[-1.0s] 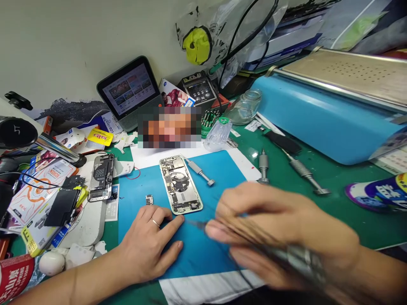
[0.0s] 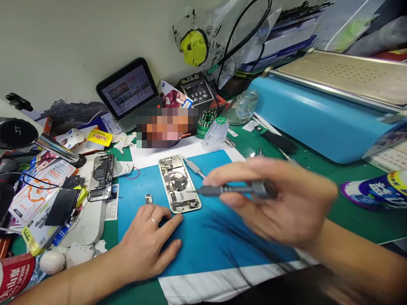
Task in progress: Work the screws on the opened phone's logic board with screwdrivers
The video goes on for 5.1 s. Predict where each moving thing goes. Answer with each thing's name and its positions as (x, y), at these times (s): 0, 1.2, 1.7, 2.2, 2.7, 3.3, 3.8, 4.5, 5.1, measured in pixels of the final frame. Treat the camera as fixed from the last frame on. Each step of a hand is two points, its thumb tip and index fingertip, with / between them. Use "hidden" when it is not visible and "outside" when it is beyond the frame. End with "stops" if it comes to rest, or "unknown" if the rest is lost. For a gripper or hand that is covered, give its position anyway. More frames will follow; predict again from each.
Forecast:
dark gray precision screwdriver: (234, 190) (183, 195) (178, 197) (175, 197) (178, 197) stops
right hand: (215, 190)/(215, 177) (185, 199)/(174, 196) (186, 203)/(173, 198) (180, 202)/(171, 198) (181, 203)/(171, 191) (184, 198)/(174, 187) (183, 197)/(173, 184) (188, 197)/(171, 187) (182, 198)/(171, 186)

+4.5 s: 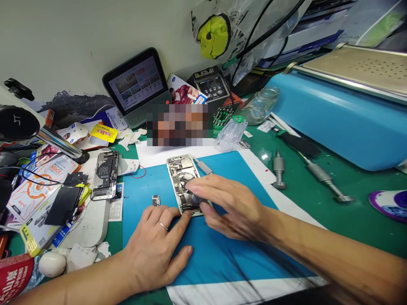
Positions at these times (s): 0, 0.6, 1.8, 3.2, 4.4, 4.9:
dark gray precision screwdriver: (197, 200) (195, 197) (201, 187) (202, 191) (202, 190) (207, 185)
left hand: (191, 247)/(192, 215) (191, 246)/(192, 214) (188, 245)/(192, 213) (190, 246)/(193, 212) (190, 244)/(193, 212) (188, 241)/(180, 212)
right hand: (204, 201)/(189, 190) (197, 202)/(189, 189) (199, 196)/(202, 167) (198, 202)/(204, 171) (199, 201)/(206, 172) (203, 196)/(215, 164)

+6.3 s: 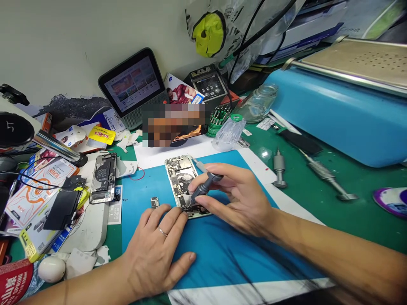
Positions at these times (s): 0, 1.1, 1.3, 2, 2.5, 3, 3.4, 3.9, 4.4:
right hand: (199, 198)/(207, 166) (195, 203)/(199, 173) stops

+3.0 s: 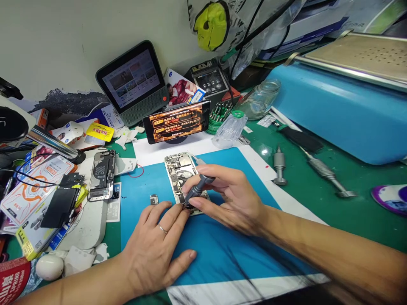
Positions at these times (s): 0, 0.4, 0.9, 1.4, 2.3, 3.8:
dark gray precision screwdriver: (197, 188) (197, 188) (197, 188) (198, 188) (196, 184) (197, 179)
right hand: (193, 200)/(196, 170) (193, 201)/(196, 171) (193, 199)/(196, 170) (194, 199)/(197, 168) (193, 196)/(195, 166) (195, 189)/(195, 159)

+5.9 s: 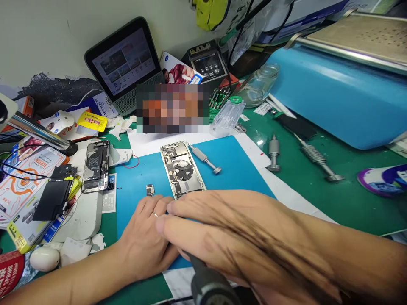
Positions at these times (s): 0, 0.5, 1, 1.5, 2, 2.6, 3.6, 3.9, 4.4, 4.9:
dark gray precision screwdriver: (194, 199) (186, 180) (184, 183) (184, 183) (184, 182) (178, 188) stops

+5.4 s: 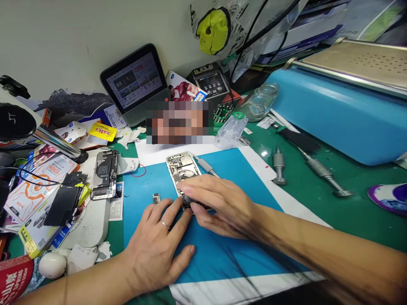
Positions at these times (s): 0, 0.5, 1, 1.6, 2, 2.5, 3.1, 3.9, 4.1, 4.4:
dark gray precision screwdriver: (187, 200) (187, 199) (186, 200) (188, 199) (186, 198) (190, 189) (191, 187) (194, 188) (195, 188) (198, 187)
right hand: (193, 202)/(179, 191) (190, 202)/(181, 195) (190, 204)/(181, 197) (191, 203)/(181, 194) (188, 204)/(177, 192) (192, 196)/(190, 176) (192, 196)/(192, 169) (195, 198)/(193, 172) (195, 197)/(192, 171) (197, 195)/(197, 170)

